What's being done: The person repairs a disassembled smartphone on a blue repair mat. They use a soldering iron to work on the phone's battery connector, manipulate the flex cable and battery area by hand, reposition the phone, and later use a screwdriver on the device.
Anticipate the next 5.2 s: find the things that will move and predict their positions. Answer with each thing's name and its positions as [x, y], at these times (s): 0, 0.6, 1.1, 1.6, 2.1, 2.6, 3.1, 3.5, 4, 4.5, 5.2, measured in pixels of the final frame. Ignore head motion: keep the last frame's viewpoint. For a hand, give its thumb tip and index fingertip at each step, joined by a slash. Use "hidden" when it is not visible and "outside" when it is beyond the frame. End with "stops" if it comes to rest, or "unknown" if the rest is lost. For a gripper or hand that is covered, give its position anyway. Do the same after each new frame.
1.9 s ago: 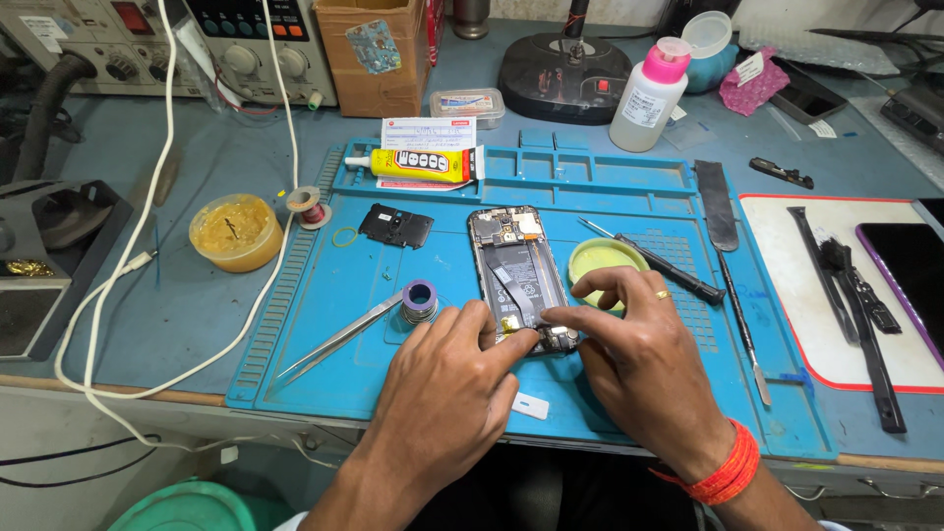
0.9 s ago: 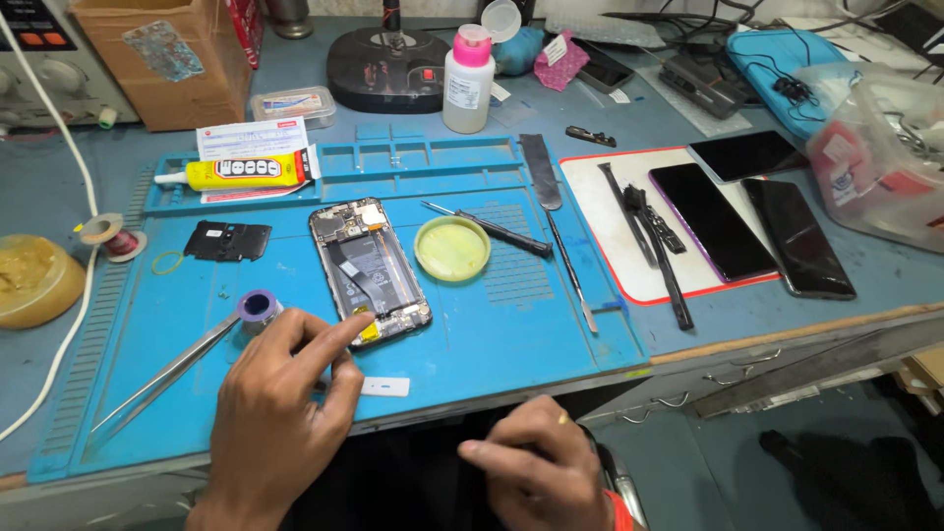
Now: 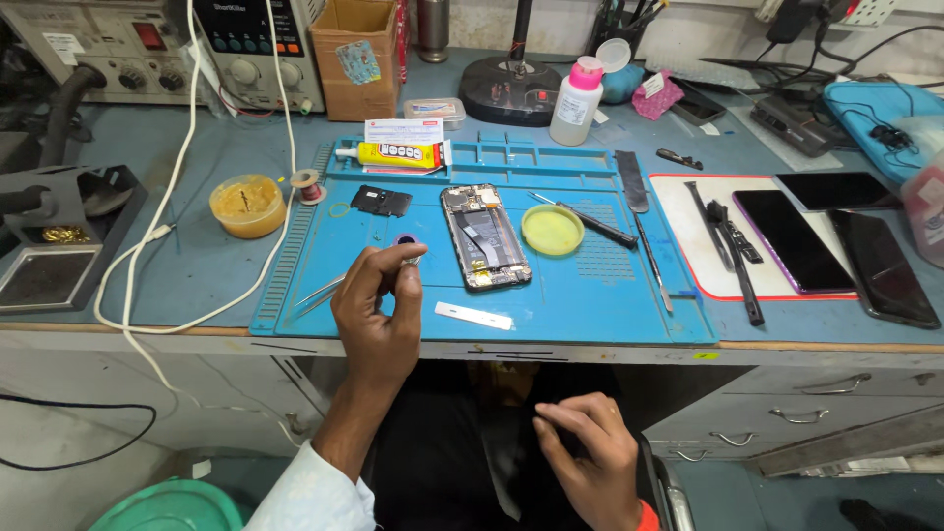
left hand: [411, 266]/[420, 250] [413, 268]/[419, 252] [256, 330]/[259, 319] [410, 347]/[409, 340] [408, 345]/[408, 335] [408, 339]/[407, 327] [476, 274]/[488, 253] [476, 268]/[485, 246] [475, 270]/[485, 248] [477, 272]/[487, 247] [472, 270]/[479, 262]
right hand: [542, 420]/[545, 403] [557, 386]/[567, 381] [546, 396]/[554, 389] [488, 363]/[507, 352] [480, 351]/[490, 348] [503, 358]/[503, 358] [519, 253]/[526, 254] [511, 247]/[513, 246] [503, 251]/[506, 248] [505, 250]/[508, 249] [514, 252]/[515, 248]

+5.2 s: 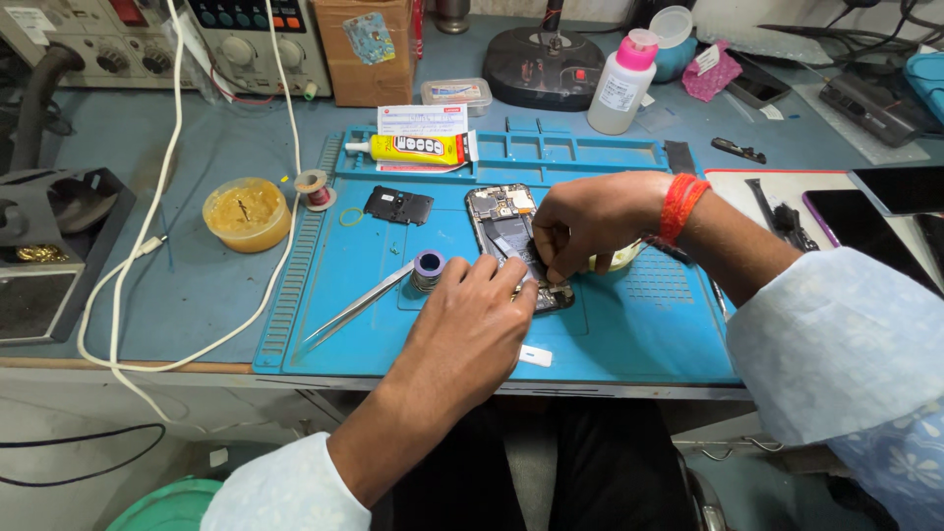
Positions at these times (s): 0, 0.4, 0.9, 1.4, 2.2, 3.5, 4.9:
left hand: [512, 311]/[519, 299] [519, 324]/[523, 300] [521, 308]/[531, 288] [521, 315]/[531, 280] [510, 315]/[524, 285] [498, 330]/[516, 292] [493, 329]/[507, 297]
right hand: [557, 280]/[557, 274] [574, 275]/[575, 273] [571, 283]/[582, 275] [589, 275]/[574, 266] [586, 304]/[532, 283] [584, 307]/[544, 288] [585, 313]/[548, 291]

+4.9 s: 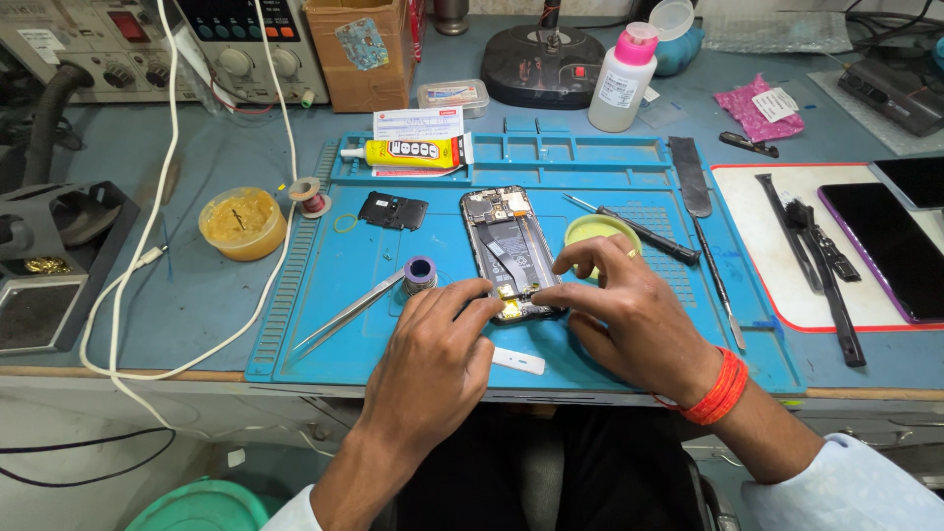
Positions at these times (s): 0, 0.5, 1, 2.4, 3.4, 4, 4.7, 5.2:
opened smartphone: [512, 254] [510, 251] [510, 251] [512, 253] [513, 250] [512, 252] [515, 248] [511, 231]
right hand: [578, 320]/[538, 298] [570, 323]/[522, 301] [553, 314]/[522, 302] [557, 324]/[520, 313] [553, 322]/[513, 304] [562, 300]/[536, 291] [577, 297]/[547, 285] [574, 294]/[545, 271]

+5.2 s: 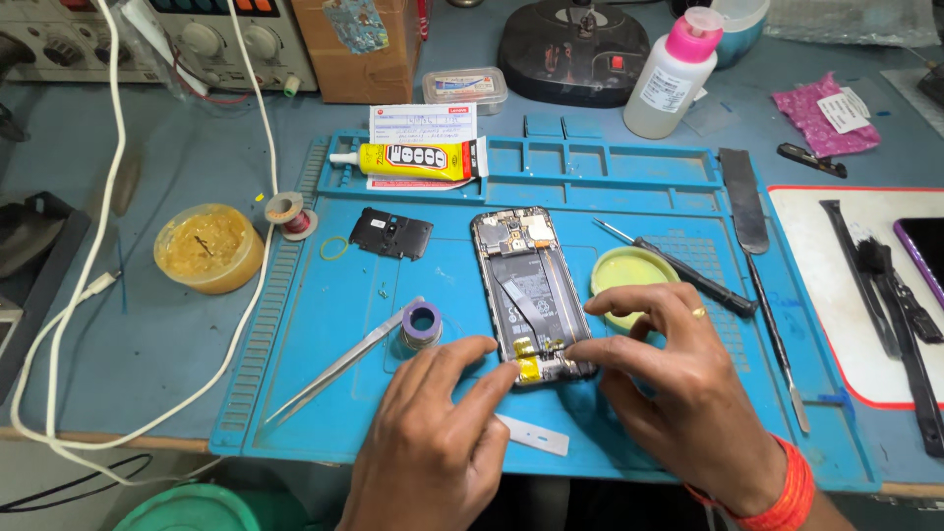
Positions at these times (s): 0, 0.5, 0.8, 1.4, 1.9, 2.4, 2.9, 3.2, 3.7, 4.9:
opened smartphone: [533, 296] [535, 290] [537, 288] [535, 288] [537, 288] [541, 291] [541, 291] [541, 291] [541, 291] [577, 304]
round green lid: [634, 283] [634, 283] [634, 283] [634, 283] [634, 283] [634, 283] [634, 283] [634, 283] [668, 246] [703, 213]
purple solder wire spool: [420, 326] [420, 326] [420, 326] [420, 326] [420, 326] [420, 326] [420, 326] [420, 326] [318, 300] hidden
black phone cover plate: [389, 233] [389, 233] [389, 233] [389, 233] [389, 233] [389, 233] [389, 233] [389, 233] [389, 233] [415, 232]
left hand: [491, 419]/[510, 365] [515, 402]/[508, 351] [516, 399]/[508, 352] [520, 403]/[514, 361] [530, 411]/[518, 366] [514, 441]/[520, 396] [424, 361]/[383, 255] [444, 344]/[435, 274] [334, 321]/[317, 252] [386, 257]/[405, 192]
right hand: [606, 375]/[574, 352] [633, 350]/[611, 313] [639, 374]/[634, 330] [583, 407]/[568, 337] [578, 396]/[579, 313] [597, 390]/[603, 316] [606, 370]/[654, 251] [635, 347]/[688, 220] [652, 294]/[697, 176] [628, 364]/[588, 258]

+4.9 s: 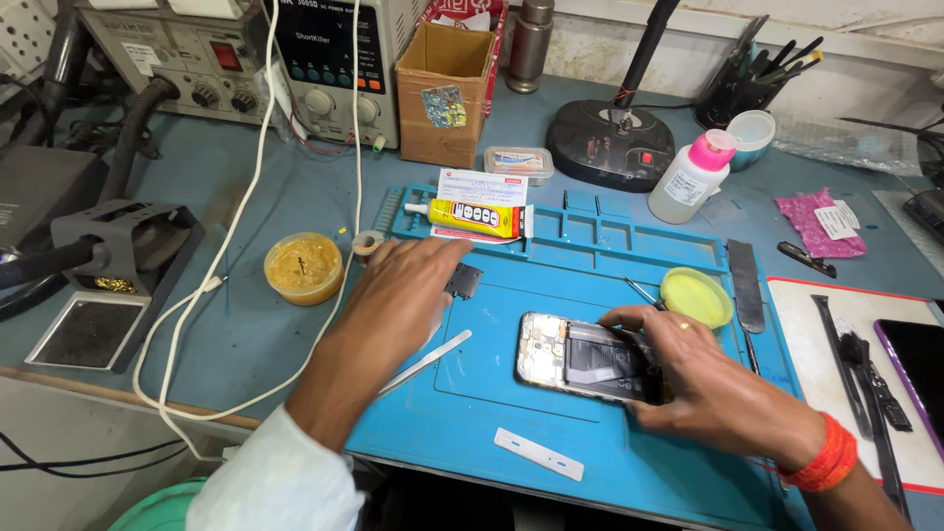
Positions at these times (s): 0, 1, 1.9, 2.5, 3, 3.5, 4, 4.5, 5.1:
black phone cover plate: [459, 279] [518, 257] [577, 329] [545, 352] [543, 355] [542, 353] [545, 350] [539, 349] [549, 352]
left hand: [441, 299]/[463, 248] [517, 278]/[506, 245] [528, 364]/[528, 297] [528, 382]/[533, 304] [528, 383]/[529, 313] [530, 382]/[533, 341] [526, 387]/[522, 377] [526, 386]/[525, 370] [521, 391]/[526, 367]
right hand: [633, 414]/[606, 321] [597, 375]/[561, 344] [601, 315]/[590, 274] [551, 334]/[543, 308] [546, 376]/[539, 324] [546, 382]/[537, 345] [546, 391]/[529, 329] [547, 387]/[528, 333] [645, 373]/[647, 321]

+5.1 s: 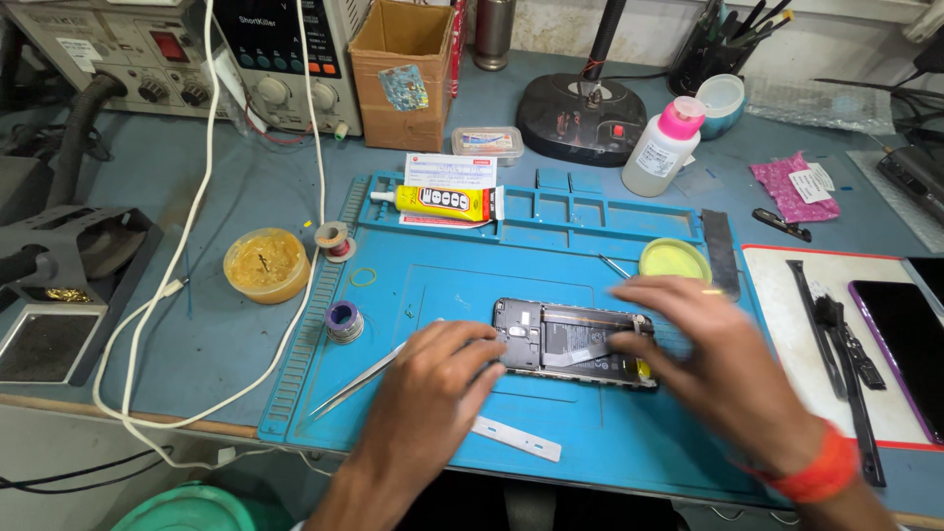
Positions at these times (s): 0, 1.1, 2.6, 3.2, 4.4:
black precision screwdriver: [619, 270] [726, 365] [610, 318] [590, 322] [582, 327]
left hand: [496, 374]/[500, 349] [442, 326]/[432, 315] [537, 373]/[541, 340] [512, 384]/[539, 347] [525, 361]/[535, 332]
right hand: [618, 348]/[619, 295] [756, 353]/[760, 338] [618, 330]/[630, 269] [594, 343]/[589, 296] [584, 347]/[581, 308]

